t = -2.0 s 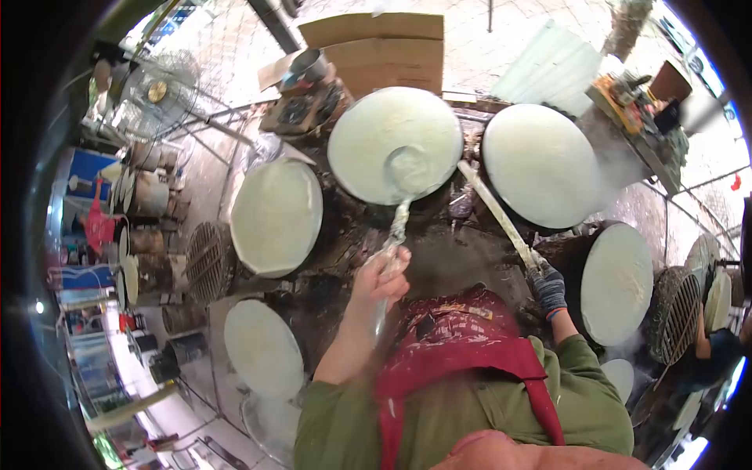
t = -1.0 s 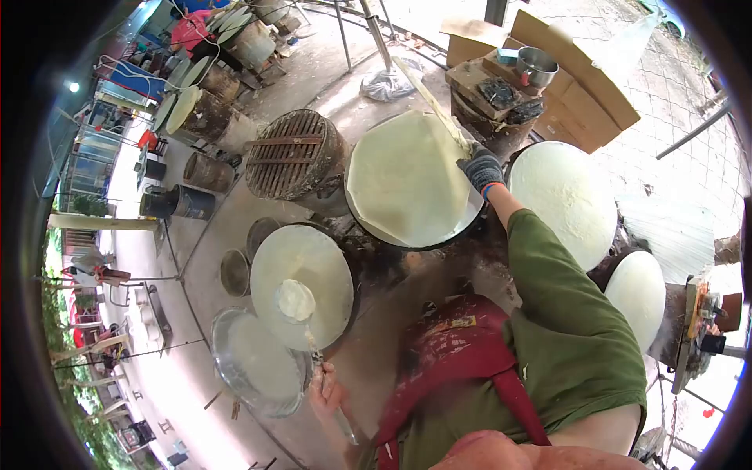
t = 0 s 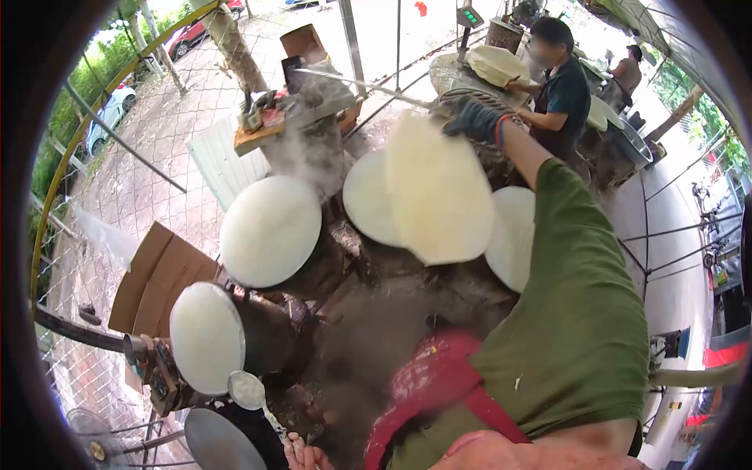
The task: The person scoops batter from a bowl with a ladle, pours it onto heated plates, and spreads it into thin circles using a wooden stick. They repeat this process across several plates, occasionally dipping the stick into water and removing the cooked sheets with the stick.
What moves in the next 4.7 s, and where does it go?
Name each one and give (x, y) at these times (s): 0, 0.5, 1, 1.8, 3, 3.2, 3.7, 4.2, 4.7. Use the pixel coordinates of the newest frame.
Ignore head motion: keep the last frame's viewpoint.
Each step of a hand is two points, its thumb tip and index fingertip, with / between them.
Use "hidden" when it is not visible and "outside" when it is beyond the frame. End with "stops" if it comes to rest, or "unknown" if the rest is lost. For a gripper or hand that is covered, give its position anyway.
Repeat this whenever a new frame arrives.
metal ladle: (263, 409) (341, 358) (390, 462) outside outside outside outside outside outside
batter-coated wooden stick: (382, 90) (451, 107) (428, 135) outside outside outside (222, 426) (203, 430) (222, 447)
thin round cooked sheet: (437, 190) (498, 83) (480, 123) hidden hidden hidden hidden hidden hidden
left hand: (281, 440)/(293, 433) (356, 401)/(374, 385) outside outside outside outside outside outside outside
right hand: (444, 129)/(436, 113) (480, 110)/(476, 107) (458, 165)/(454, 152) outside outside outside (257, 421)/(248, 414) (216, 434)/(223, 430) (226, 447)/(226, 441)

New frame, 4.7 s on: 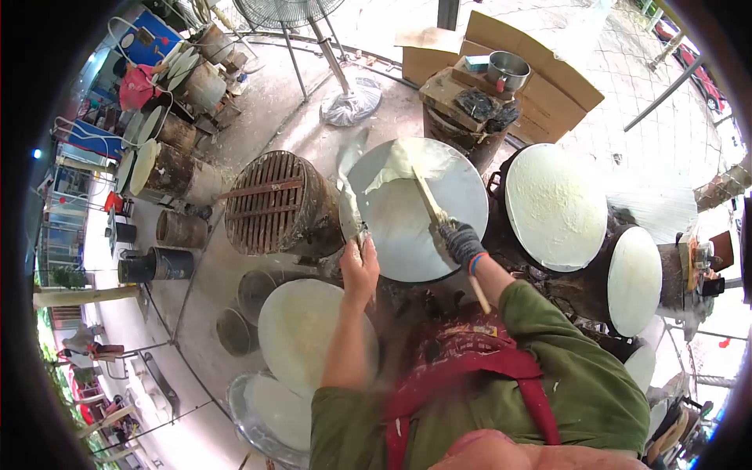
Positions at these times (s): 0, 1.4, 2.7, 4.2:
metal ladle: (349, 197) (340, 305) (389, 299) (409, 288)
batter-coated wooden stick: (439, 217) (429, 195) (445, 244) (465, 252)
left hand: (368, 242)/(367, 241) (375, 324)/(380, 329) (397, 336)/(392, 341) (440, 339)/(442, 345)
right hand: (445, 228)/(449, 225) (457, 196)/(459, 201) (462, 272)/(449, 271) (492, 255)/(493, 252)

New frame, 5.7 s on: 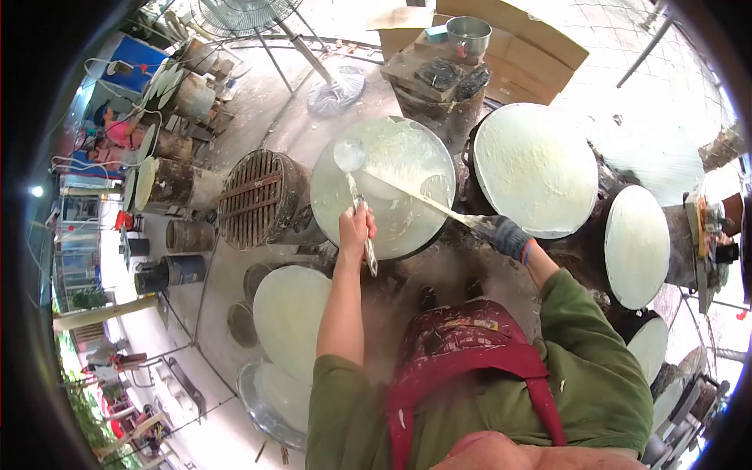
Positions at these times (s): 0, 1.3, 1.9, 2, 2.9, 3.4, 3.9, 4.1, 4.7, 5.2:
metal ladle: (354, 188) (345, 331) (495, 436) (496, 467) outside outside outside outside outside outside
batter-coated wooden stick: (432, 203) (430, 253) (548, 433) (544, 429) outside (284, 455) (285, 436) (288, 426) (278, 441) hidden
left hand: (364, 205)/(372, 215) (323, 359)/(341, 358) (445, 451)/(455, 459) outside outside outside outside outside outside outside
right hand: (473, 229)/(471, 228) (451, 294)/(453, 282) (520, 460)/(531, 453) (520, 460)/(536, 453) outside (291, 460)/(291, 457) (294, 442)/(296, 440) (298, 432)/(299, 429) (278, 443)/(276, 436) (281, 452)/(284, 450)

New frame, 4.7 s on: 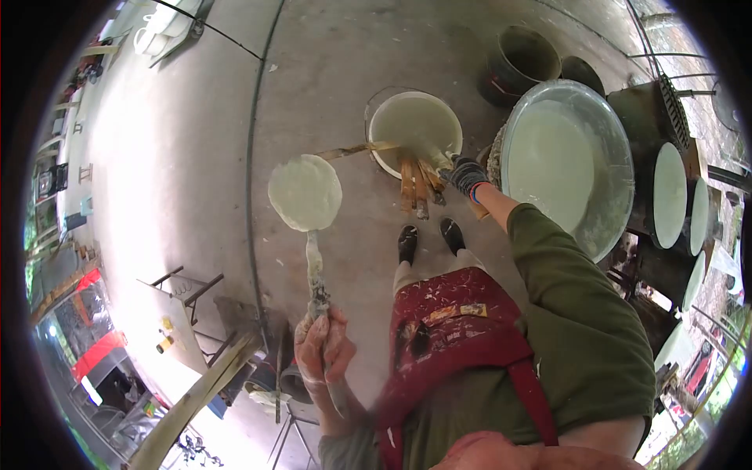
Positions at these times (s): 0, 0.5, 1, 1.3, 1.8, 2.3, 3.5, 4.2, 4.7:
metal ladle: (313, 244) (301, 231) (270, 231) (277, 224) (295, 217) (305, 213) (447, 275) (585, 366) (459, 310)
clean brown wooden stick: hidden hidden hidden hidden (411, 80) (416, 96) (520, 280) (574, 340) (477, 217)
bunch of wooden sticks: (417, 183) (413, 180) (371, 98) (359, 96) (419, 83) stops
left hand: (318, 318)/(339, 314) (301, 298)/(320, 298) (274, 299)/(290, 293) (282, 292)/(297, 284) (301, 284)/(315, 274) (313, 278)/(327, 271) (423, 323)/(435, 324) (545, 396)/(556, 398) (418, 361)/(439, 358)
right hand: (444, 172)/(449, 159) (424, 187)/(423, 189) (376, 149)/(376, 144) (360, 122)/(348, 113) (422, 88)/(411, 73) (416, 87)/(411, 79) (532, 344)/(528, 333) (543, 387)/(552, 379) (491, 263)/(493, 251)

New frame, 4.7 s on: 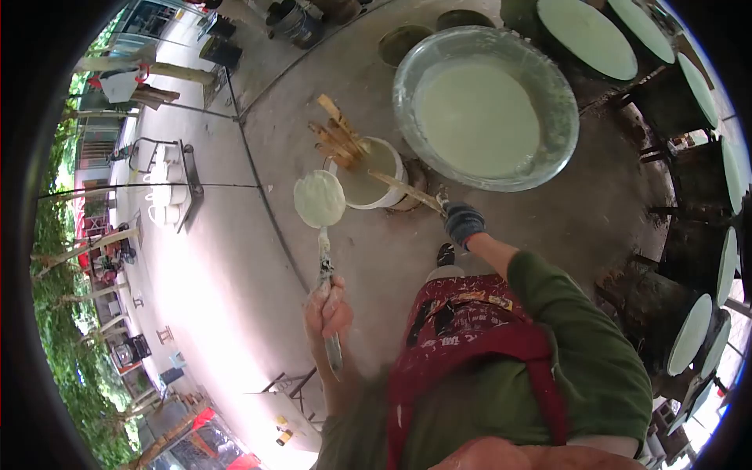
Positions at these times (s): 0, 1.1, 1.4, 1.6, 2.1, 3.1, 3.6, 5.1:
metal ladle: (323, 241) (558, 178) (557, 135) (526, 134) (510, 148) (567, 63) (690, 211) hidden
clean brown wooden stick: (411, 192) (601, 243) (610, 262) (612, 225) (581, 204) (608, 223) (676, 273) hidden
left hand: (320, 286)/(337, 281) (530, 213)/(544, 216) (543, 167)/(550, 176) (513, 152)/(507, 153) (501, 152)/(492, 160) (564, 82)/(570, 100) (681, 196)/(682, 211) unknown
right hand: (450, 216)/(448, 207) (598, 311)/(595, 307) (606, 289)/(605, 290) (600, 275)/(603, 274) (583, 260)/(586, 253) (602, 288)/(608, 276) (652, 307)/(658, 308) unknown

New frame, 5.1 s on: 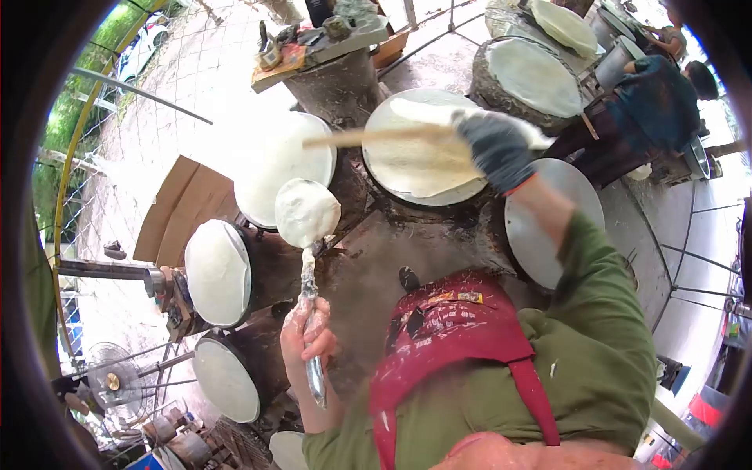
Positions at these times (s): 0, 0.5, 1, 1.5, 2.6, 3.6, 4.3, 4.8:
metal ladle: (308, 258) (273, 219) (218, 170) (302, 120) (449, 116) (358, 105) (339, 137) (337, 159)
clean brown wooden stick: (399, 136) (343, 169) (342, 139) hidden (524, 116) (453, 140) (450, 127) (427, 137)
thin round cooked sheet: (441, 147) (428, 134) (415, 129) (472, 21) (532, 77) stops
left hand: (301, 303)/(323, 306) (262, 265)/(280, 261) (218, 203)/(232, 209) (282, 146)/(298, 148) (444, 142)/(439, 139) (354, 138)/(352, 139) (348, 172)/(348, 177) (345, 189)/(344, 195)
right hand: (473, 132)/(465, 118) (394, 177)/(391, 163) (402, 142)/(394, 131) outside (539, 155)/(542, 144) (462, 162)/(462, 159) (469, 153)/(469, 151) (463, 157)/(460, 152)

